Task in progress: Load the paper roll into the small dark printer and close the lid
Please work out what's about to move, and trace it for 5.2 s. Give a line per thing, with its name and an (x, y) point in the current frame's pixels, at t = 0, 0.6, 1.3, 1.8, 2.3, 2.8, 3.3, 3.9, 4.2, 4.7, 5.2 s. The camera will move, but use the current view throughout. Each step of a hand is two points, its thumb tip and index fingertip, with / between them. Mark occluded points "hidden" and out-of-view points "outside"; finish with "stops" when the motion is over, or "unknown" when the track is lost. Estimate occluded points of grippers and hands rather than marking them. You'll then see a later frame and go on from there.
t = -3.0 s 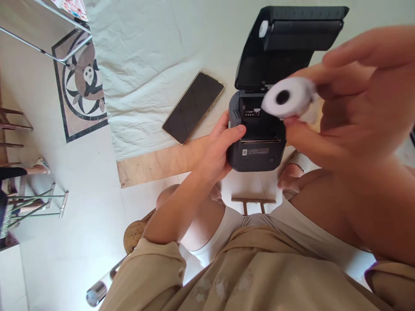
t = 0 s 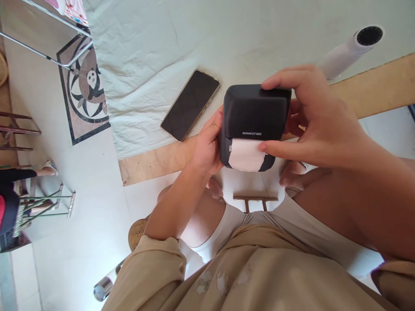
white paper roll with narrow core: (247, 153) (258, 125) (323, 76) (305, 83) (293, 87) stops
white paper roll with wide black core: (351, 52) (351, 52) (351, 52) (351, 52) (351, 52) (346, 55) (289, 104) (273, 113) (281, 109) (262, 123) (263, 131)
left hand: (224, 112)/(235, 116) (246, 111)/(251, 103) (240, 112)/(247, 105) (230, 111)/(244, 110) (232, 110)/(243, 109) (234, 111)/(242, 107) (240, 112)/(244, 105) (245, 113)/(246, 105) (247, 114)/(247, 105) (243, 116)/(243, 102) (256, 143)/(237, 98)
right hand: (256, 148)/(254, 96) (271, 108)/(275, 104) (308, 89)/(306, 67) (281, 104)/(295, 76) (324, 82)/(353, 17) (336, 71)/(359, 6) (273, 120)/(279, 104) (281, 118)/(277, 118) (280, 116)/(270, 113) (260, 136)/(260, 137) (303, 91)/(301, 49)

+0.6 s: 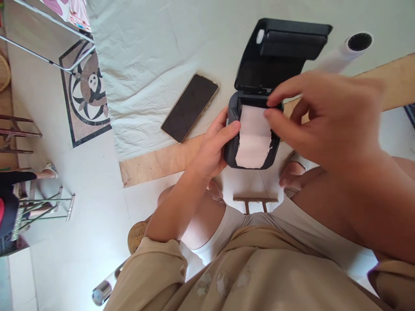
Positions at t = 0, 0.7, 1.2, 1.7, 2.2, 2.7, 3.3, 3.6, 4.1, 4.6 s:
white paper roll with narrow core: (255, 126) (315, 79) (300, 85) (288, 89) stops
white paper roll with wide black core: (344, 54) (344, 54) (344, 54) (344, 54) (336, 59) (281, 106) (267, 115) (275, 110) (258, 124) (259, 132)
left hand: (244, 112)/(248, 105) (238, 114)/(245, 107) (228, 112)/(242, 111) (230, 112)/(241, 110) (232, 112)/(240, 109) (238, 114)/(242, 107) (243, 115)/(244, 107) (244, 116)/(244, 107) (241, 117)/(240, 104) (253, 144)/(235, 100)
right hand: (267, 109)/(271, 105) (302, 92)/(300, 71) (278, 106)/(291, 79) (319, 85)/(345, 23) (330, 74)/(350, 13) (270, 122)/(275, 106) (278, 119)/(274, 119) (277, 118)/(266, 115) (257, 136)/(257, 137) (296, 93)/(293, 55)

